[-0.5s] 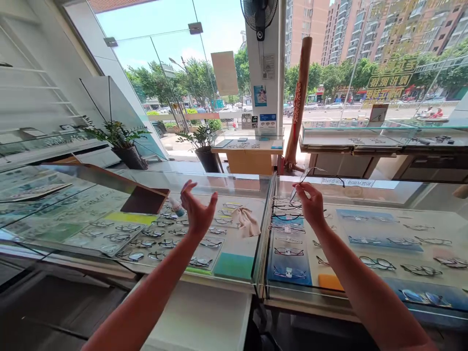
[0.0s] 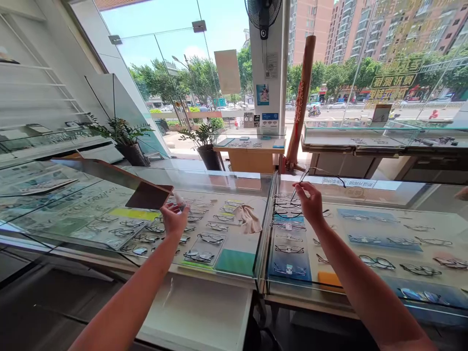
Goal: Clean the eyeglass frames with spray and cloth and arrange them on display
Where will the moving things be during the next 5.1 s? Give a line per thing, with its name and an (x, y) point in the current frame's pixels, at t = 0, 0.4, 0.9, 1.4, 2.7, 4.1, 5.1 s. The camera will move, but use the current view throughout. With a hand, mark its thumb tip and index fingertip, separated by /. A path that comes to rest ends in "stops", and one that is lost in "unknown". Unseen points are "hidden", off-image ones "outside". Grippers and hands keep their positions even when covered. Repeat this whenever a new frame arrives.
dark thin-rimmed eyeglasses: (304, 181) (305, 182) (301, 181) (283, 193) (287, 190) (302, 185) (303, 186)
small white spray bottle: (179, 204) (185, 196) (261, 183) (256, 187) (268, 198) (226, 182) hidden
beige cleaning cloth: (248, 218) (248, 218) (248, 218) (248, 218) (248, 218) (248, 218) (252, 200)
left hand: (189, 206)/(175, 203) (198, 194)/(191, 194) (253, 169)/(263, 187) (250, 174)/(260, 192) (270, 189)/(271, 205) (231, 183)/(222, 174) (253, 186)/(252, 188)
right hand: (297, 186)/(292, 187) (298, 184)/(293, 186) (298, 183)/(294, 185) (283, 193)/(281, 196) (290, 188)/(285, 191) (303, 179)/(301, 182) (303, 181)/(300, 183)

